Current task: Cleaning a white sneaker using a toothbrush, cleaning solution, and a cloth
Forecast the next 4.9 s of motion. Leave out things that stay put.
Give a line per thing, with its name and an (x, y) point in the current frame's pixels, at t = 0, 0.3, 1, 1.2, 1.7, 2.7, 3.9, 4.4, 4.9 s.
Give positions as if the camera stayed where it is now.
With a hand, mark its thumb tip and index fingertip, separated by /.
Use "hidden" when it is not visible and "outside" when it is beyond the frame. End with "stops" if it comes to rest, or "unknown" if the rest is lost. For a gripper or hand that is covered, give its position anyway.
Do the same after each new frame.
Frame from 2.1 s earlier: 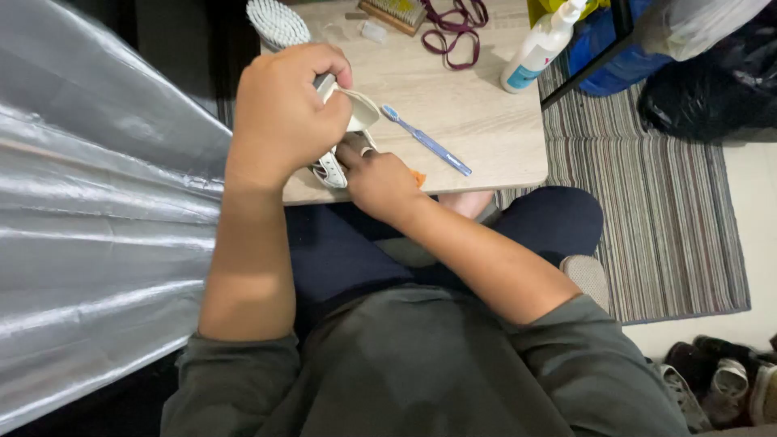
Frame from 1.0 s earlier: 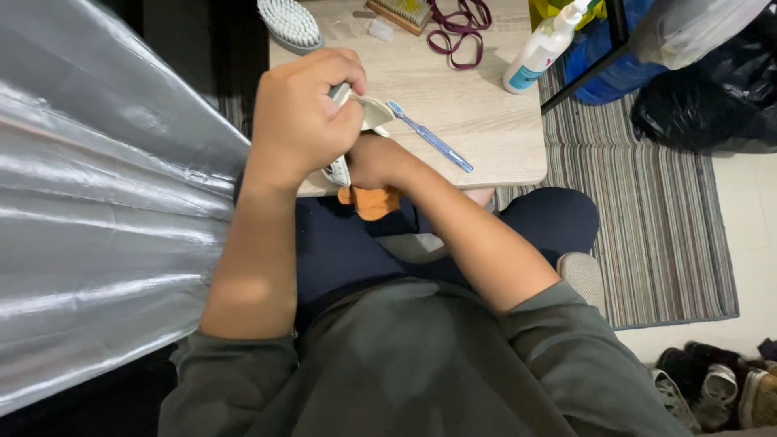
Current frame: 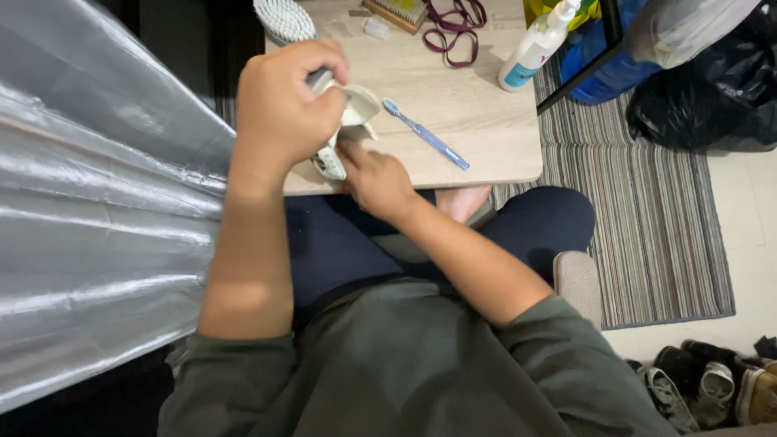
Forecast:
white sneaker with maroon stripes: (348, 119) (340, 111) (346, 115) (350, 119) (338, 107) (356, 90) (334, 92) (337, 101) (333, 99)
orange cloth: (366, 159) (345, 155) (374, 216) (383, 234) hidden hidden (347, 189) (360, 180) (365, 180)
left hand: (332, 95)/(341, 84) (313, 84)/(324, 72) (326, 97)/(338, 88) (324, 104)/(338, 91) (322, 101)/(334, 90) (334, 73)/(341, 58) (305, 67)/(315, 51) (309, 80)/(318, 63) (303, 74)/(312, 57)
right hand: (348, 180)/(336, 149) (354, 197)/(351, 169) (348, 179)/(330, 155) (366, 203)/(364, 210) (345, 193)/(324, 146) (362, 180)/(357, 169) (357, 165)/(334, 130) (358, 173)/(358, 168) (370, 180)/(358, 160)

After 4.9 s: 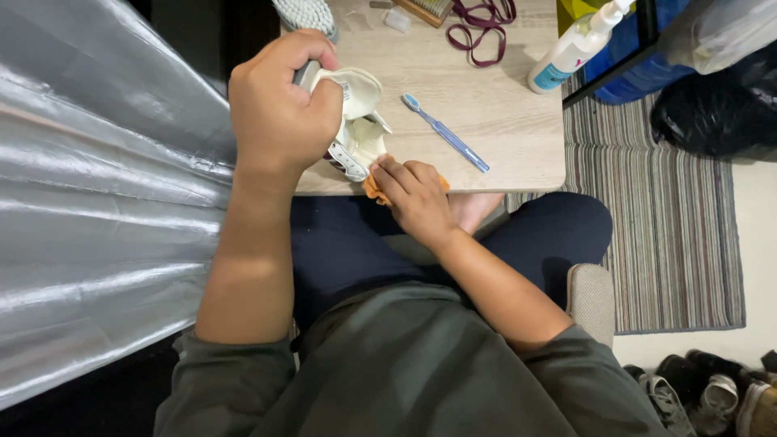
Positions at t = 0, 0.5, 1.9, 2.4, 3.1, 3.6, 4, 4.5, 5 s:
white sneaker with maroon stripes: (352, 114) (317, 122) (369, 160) (327, 164) (344, 135) (349, 131) (330, 127) stops
orange cloth: (379, 188) (426, 198) (378, 195) (432, 193) (416, 166) (420, 173) (502, 56) (479, 85) (505, 114)
left hand: (321, 87)/(332, 70) (262, 120)/(259, 112) (343, 162)/(350, 151) (262, 179)/(262, 177) (330, 175)/(302, 137) (339, 160)/(296, 118) (324, 151)/(281, 120) (332, 167)/(284, 117) (329, 162)/(289, 123)
right hand: (384, 188)/(372, 168) (429, 198)/(429, 170) (384, 192)/(378, 185) (429, 189)/(439, 166) (414, 129)/(419, 102) (411, 140)/(412, 113) (510, 95)/(506, 39) (500, 109)/(486, 80) (467, 144)/(465, 117)

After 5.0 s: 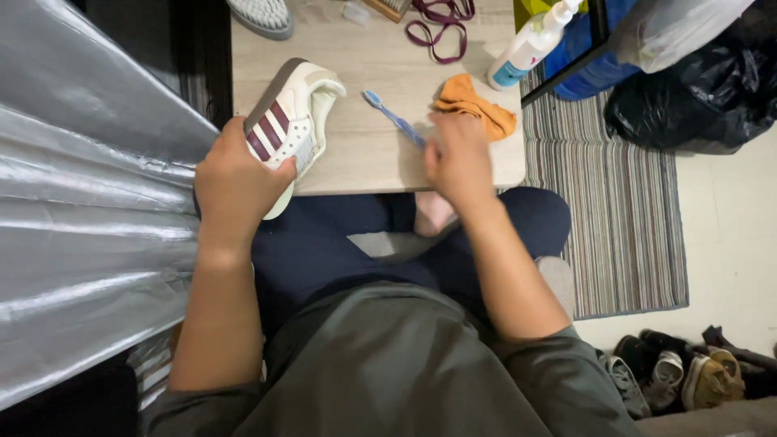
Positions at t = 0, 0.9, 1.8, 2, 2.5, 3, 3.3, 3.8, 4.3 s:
white sneaker with maroon stripes: (291, 127) (295, 123) (297, 122) (302, 115) (310, 121) (309, 122) (319, 128) stops
white spray bottle: (528, 49) (539, 45) (488, 140) (401, 201) (372, 194) (371, 192) (378, 198) (386, 215) (388, 195)
left hand: (290, 163)/(245, 122) (292, 163)/(251, 129) (290, 160)/(256, 135) (295, 155)/(255, 116) (312, 150)/(261, 107) (323, 142)/(259, 107) (338, 158)/(274, 109) (343, 166)/(283, 116) (343, 163)/(282, 113)
right hand: (431, 142)/(428, 116) (520, 32)/(609, 6) (484, 108)/(509, 53) (396, 165)/(396, 134) (352, 159)/(349, 146) (352, 161)/(351, 154) (358, 170)/(359, 163) (359, 189)/(360, 183) (360, 168)/(363, 163)

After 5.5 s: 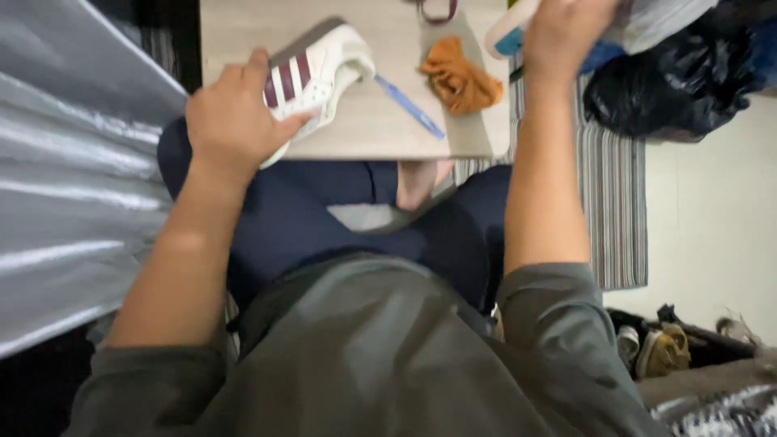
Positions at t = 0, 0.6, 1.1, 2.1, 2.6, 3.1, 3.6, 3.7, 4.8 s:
white sneaker with maroon stripes: (310, 83) (310, 91) (319, 85) (311, 84) (323, 83) (326, 85) (325, 83) (326, 83) (332, 82)
blue toothbrush: (408, 106) (408, 106) (394, 108) (346, 97) (335, 136) (344, 132) (353, 129) (364, 115) (339, 146)
left hand: (312, 118)/(259, 52) (318, 130)/(263, 61) (321, 125)/(290, 65) (311, 83)/(282, 45) (327, 97)/(302, 53) (333, 104)/(306, 59) (332, 106)/(304, 63) (331, 105)/(306, 61) (327, 102)/(313, 61)

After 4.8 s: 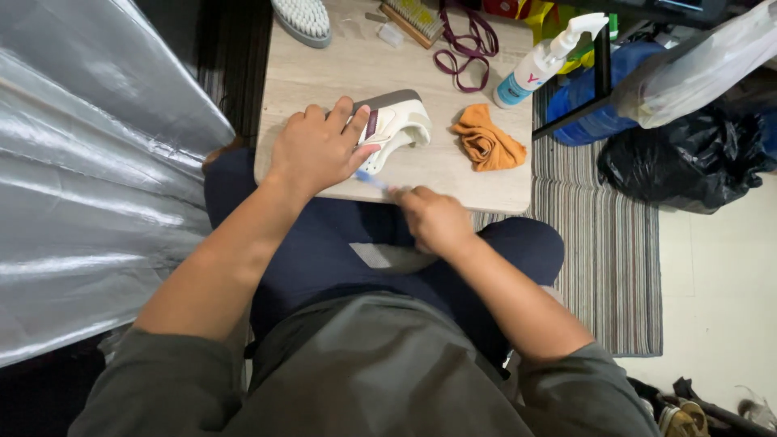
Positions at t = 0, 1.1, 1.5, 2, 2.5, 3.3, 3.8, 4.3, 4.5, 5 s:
blue toothbrush: (382, 186) (410, 165) (405, 171) (412, 166) (369, 197) (367, 188) (363, 188) (394, 175) (393, 173) (405, 151)
left hand: (372, 145)/(365, 109) (382, 148)/(371, 108) (382, 148)/(373, 109) (383, 150)/(373, 109) (385, 150)/(375, 111) (388, 142)/(374, 104) stops
right hand: (411, 210)/(404, 198) (430, 200)/(417, 182) (420, 197)/(416, 180) (428, 199)/(423, 185) (384, 220)/(379, 201) (386, 215)/(376, 191) (379, 214)/(369, 193) (417, 203)/(405, 180) (423, 208)/(410, 176) (414, 188)/(412, 161)

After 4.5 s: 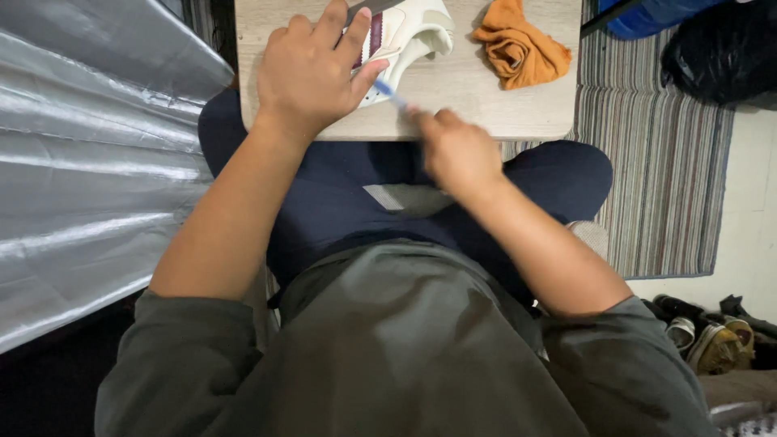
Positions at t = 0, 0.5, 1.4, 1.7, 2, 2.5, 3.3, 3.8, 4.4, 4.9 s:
white sneaker with maroon stripes: (388, 42) (387, 41) (384, 35) (383, 31) (385, 26) stops
blue toothbrush: (399, 102) (412, 71) (398, 72) (397, 67) (404, 59) (394, 80) (394, 80) (422, 56) (431, 53) (417, 82)
left hand: (387, 66)/(361, 12) (386, 63)/(362, 13) (382, 46)/outside (384, 48)/outside stops
right hand: (438, 142)/(421, 104) (427, 119)/(422, 83) (426, 115)/(413, 77) (420, 115)/(412, 73) (416, 104)/(413, 67) (413, 121)/(409, 84) (415, 127)/(408, 85) (436, 110)/(429, 77) (450, 106)/(438, 75) (448, 130)/(436, 88)

